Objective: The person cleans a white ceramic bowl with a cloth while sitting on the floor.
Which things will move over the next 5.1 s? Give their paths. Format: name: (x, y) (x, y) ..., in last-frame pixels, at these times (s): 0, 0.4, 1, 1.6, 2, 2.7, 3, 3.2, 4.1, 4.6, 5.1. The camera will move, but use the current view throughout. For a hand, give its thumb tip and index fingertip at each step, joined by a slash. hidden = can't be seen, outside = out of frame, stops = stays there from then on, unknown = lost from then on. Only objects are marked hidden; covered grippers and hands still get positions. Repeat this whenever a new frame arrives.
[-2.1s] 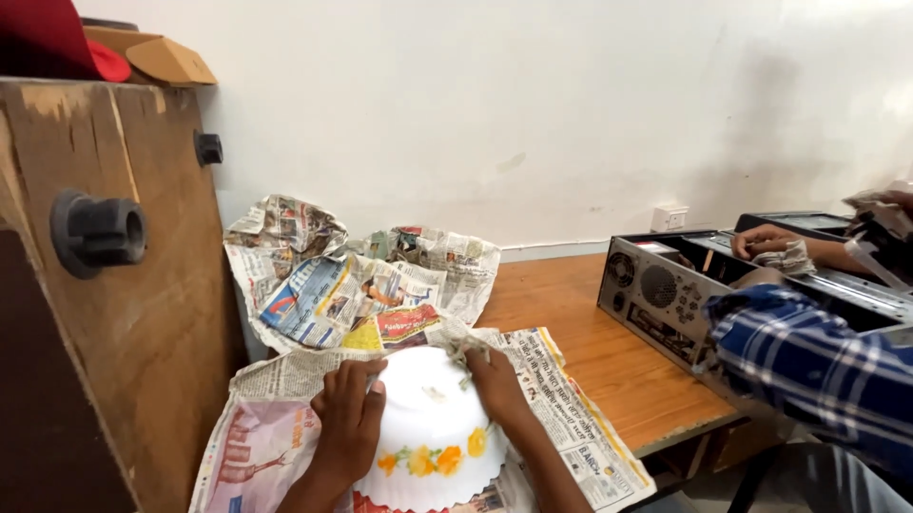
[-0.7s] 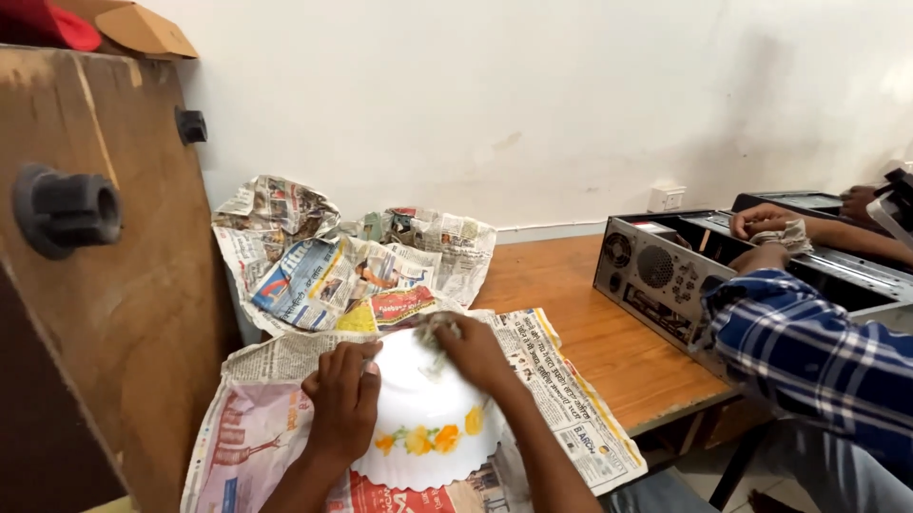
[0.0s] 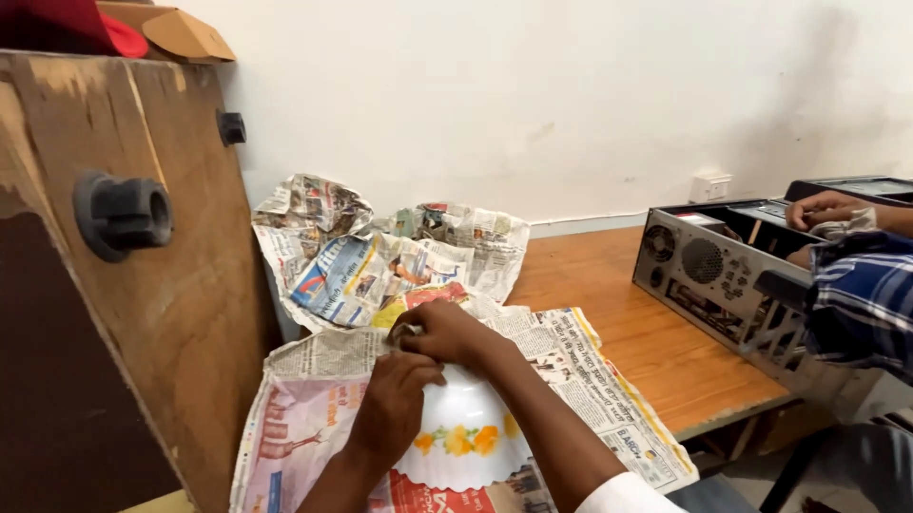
grey-green cloth: (404, 333) (389, 325) (382, 334) (453, 312) (491, 324) (487, 321) (507, 369) (491, 339) (524, 370) (499, 350) (484, 355)
white bowl with yellow flowers: (459, 425) (452, 420) (457, 420) (469, 401) (471, 403) (463, 391) (468, 396) (469, 398) (460, 399) stops
left hand: (417, 387)/(435, 377) (419, 397)/(437, 379) (424, 398)/(440, 380) (420, 391)/(436, 378) (422, 398)/(438, 382) (431, 376)/(439, 348) (437, 381)/(444, 352) (436, 382)/(443, 353) (423, 383)/(435, 353) stops
right hand: (406, 341)/(395, 335) (384, 334)/(392, 332) (380, 354)/(383, 342) (449, 323)/(455, 318) (498, 327)/(498, 337) (494, 320)/(481, 311) (515, 361)/(506, 348) (502, 333)/(490, 324) (524, 372)/(515, 368) (510, 342)/(498, 333) (495, 350)/(493, 333)

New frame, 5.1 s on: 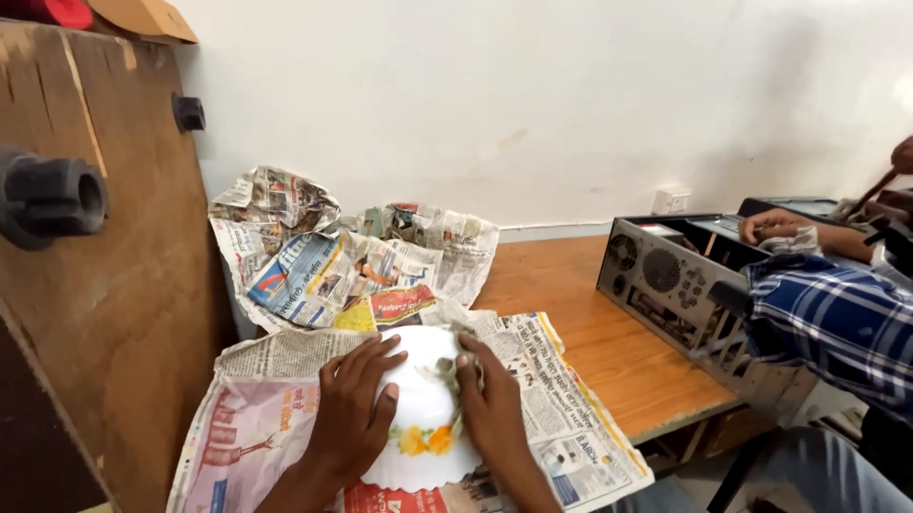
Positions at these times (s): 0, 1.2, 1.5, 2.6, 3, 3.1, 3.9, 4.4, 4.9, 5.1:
grey-green cloth: (452, 365) (471, 411) (462, 358) (456, 408) (448, 340) (451, 338) (432, 335) (454, 349) (457, 387) (451, 357)
right hand: (464, 359)/(463, 342) (481, 387)/(482, 366) (470, 348)/(468, 342) (470, 397)/(476, 366) (454, 332)/(455, 336) (458, 331)/(458, 333) (439, 326)/(438, 327) (465, 340)/(462, 335) (474, 369)/(472, 355) (463, 342)/(458, 337)

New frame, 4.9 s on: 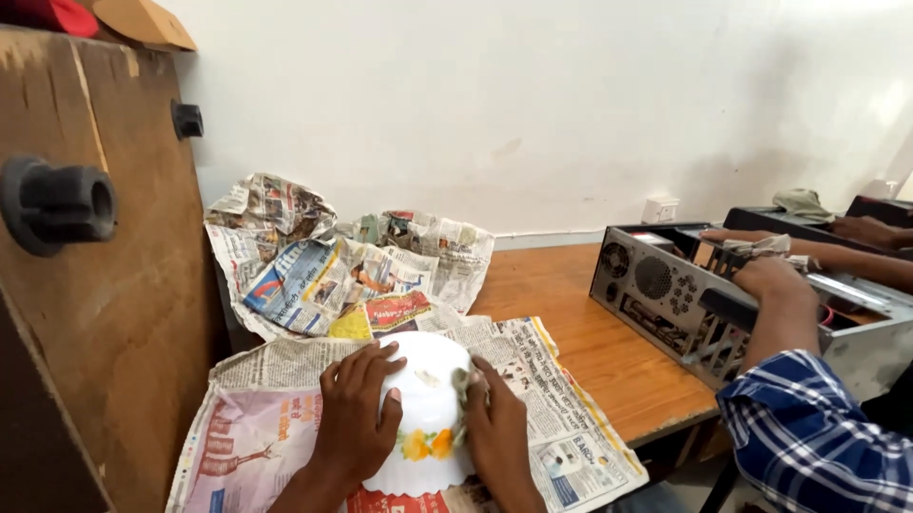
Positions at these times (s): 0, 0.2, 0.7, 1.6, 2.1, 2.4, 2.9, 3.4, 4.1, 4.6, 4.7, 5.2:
grey-green cloth: (462, 392) (455, 362) (474, 390) (438, 349) (462, 381) (461, 342) (479, 333) (457, 384) (476, 364) (491, 354) (490, 353) (473, 336)
white bowl with yellow flowers: (422, 409) (425, 414) (427, 410) (421, 411) (423, 410) (427, 409) (427, 406) (418, 407) (422, 404) (432, 392) (429, 388) (429, 403)
right hand: (480, 373)/(476, 359) (467, 346)/(461, 342) (486, 371)/(474, 360) (456, 345)/(450, 336) (474, 365)/(472, 354) (468, 335)/(463, 337) (478, 328)/(475, 320) (450, 379)/(457, 353) (470, 356)/(466, 346) (486, 350)/(477, 357) (486, 350)/(477, 346) (474, 341)/(458, 337)

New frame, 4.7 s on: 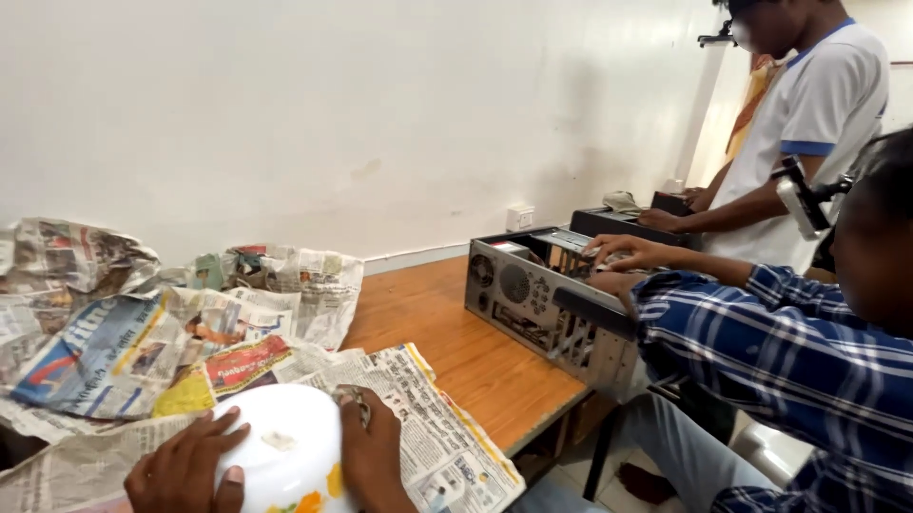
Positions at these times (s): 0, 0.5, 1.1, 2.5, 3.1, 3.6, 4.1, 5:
grey-green cloth: (351, 400) (327, 387) (257, 411) (262, 394) (210, 435) (268, 430) (173, 419) hidden
white bowl with yellow flowers: (282, 457) (278, 479) (286, 480) (250, 482) (261, 483) (292, 492) (248, 482) (248, 477)
left hand: (233, 462)/(239, 428) (233, 473)/(239, 432) (263, 448)/(227, 388) (242, 397)/(237, 409) (183, 432)/(176, 424) (291, 438)/(221, 428) (186, 421)/(181, 435) unknown
right hand: (346, 398)/(337, 395) (328, 393)/(310, 392) (282, 386)/(258, 365) (314, 420)/(308, 396) (317, 413)/(288, 405) (318, 423)/(292, 408) (291, 447)/(287, 408) (291, 440)/(285, 407)

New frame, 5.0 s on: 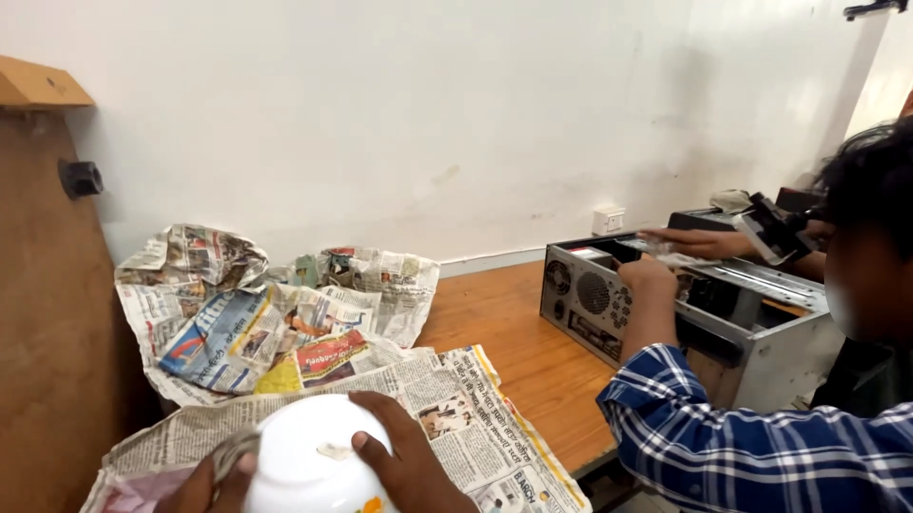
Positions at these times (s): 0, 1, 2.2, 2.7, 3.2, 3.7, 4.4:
grey-green cloth: hidden (288, 397) (300, 385) (312, 386) (304, 391) (338, 389) (292, 399)
white bowl with yellow flowers: (317, 465) (317, 479) (315, 497) (314, 511) (312, 504) outside (306, 508)

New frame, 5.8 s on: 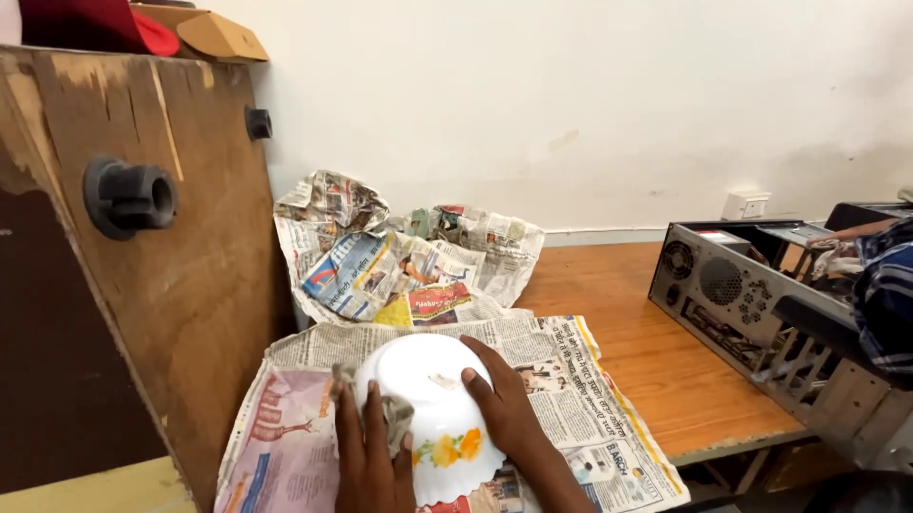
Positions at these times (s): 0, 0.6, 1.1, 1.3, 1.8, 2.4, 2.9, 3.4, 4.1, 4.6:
grey-green cloth: (375, 406) (359, 403) (370, 342) (347, 371) (381, 324) (381, 328) (353, 334) stops
left hand: (404, 388)/(381, 340) (385, 402)/(359, 364) (372, 350)/(370, 353) (350, 366)/(352, 375) (380, 326)/(392, 335) (363, 333)/(382, 334) (355, 336)/(366, 353) (354, 336)/(376, 342) (354, 336)/(377, 344) (359, 340)/(366, 359)

